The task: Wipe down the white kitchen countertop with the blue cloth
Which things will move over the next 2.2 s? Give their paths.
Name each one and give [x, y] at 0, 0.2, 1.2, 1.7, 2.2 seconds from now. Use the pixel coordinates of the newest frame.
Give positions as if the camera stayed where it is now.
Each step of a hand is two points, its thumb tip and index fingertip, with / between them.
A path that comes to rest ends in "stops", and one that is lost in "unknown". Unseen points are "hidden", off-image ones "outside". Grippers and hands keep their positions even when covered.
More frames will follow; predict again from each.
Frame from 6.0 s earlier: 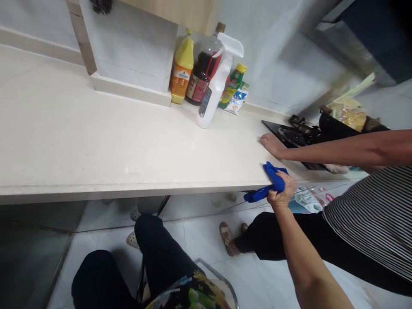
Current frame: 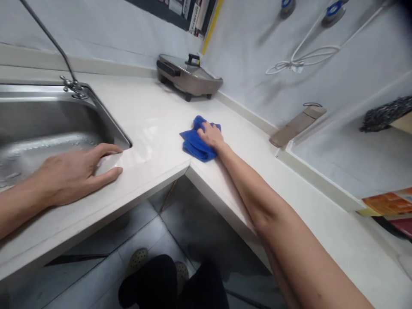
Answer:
blue cloth: [199, 142] [190, 147] [249, 164] [190, 132] [145, 154]
right hand: [198, 130]/[200, 126] [187, 136]/[188, 127] [246, 152]/[245, 151] [187, 121]/[194, 122] [131, 143]/[126, 129]

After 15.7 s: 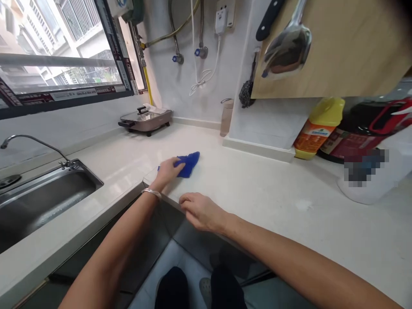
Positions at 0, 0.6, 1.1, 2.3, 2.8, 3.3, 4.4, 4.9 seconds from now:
blue cloth: [184, 165] [179, 165] [193, 178] [112, 186] [74, 229] [105, 202] [177, 166] [253, 211]
left hand: [184, 164]/[181, 163] [198, 168]/[194, 158] [203, 188]/[205, 172] [117, 196]/[124, 181] [77, 244]/[86, 220] [112, 210]/[119, 196] [186, 171]/[186, 161] [262, 231]/[268, 211]
right hand: [188, 212]/[183, 215] [186, 218]/[182, 218] [186, 228]/[183, 234] [187, 231]/[180, 236] [187, 232]/[184, 238] [187, 229]/[188, 239] [190, 254]/[191, 253] outside

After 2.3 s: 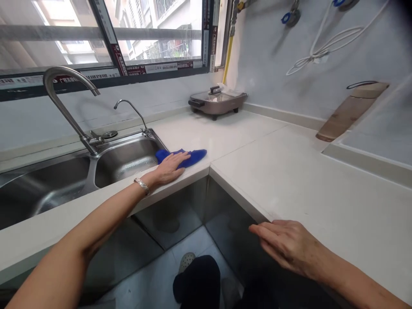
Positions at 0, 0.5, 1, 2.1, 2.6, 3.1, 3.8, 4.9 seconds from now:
blue cloth: [182, 158] [153, 185] [176, 171] [250, 158] [399, 269] [344, 233] [199, 160] outside
left hand: [185, 169]/[191, 157] [155, 198]/[161, 180] [182, 180]/[185, 169] [263, 168]/[263, 155] outside [348, 261]/[362, 242] [206, 167]/[206, 156] [20, 235]/[12, 223]
right hand: [262, 238]/[250, 239] [261, 239]/[254, 243] [261, 235]/[259, 246] [254, 261]/[252, 259] outside unknown

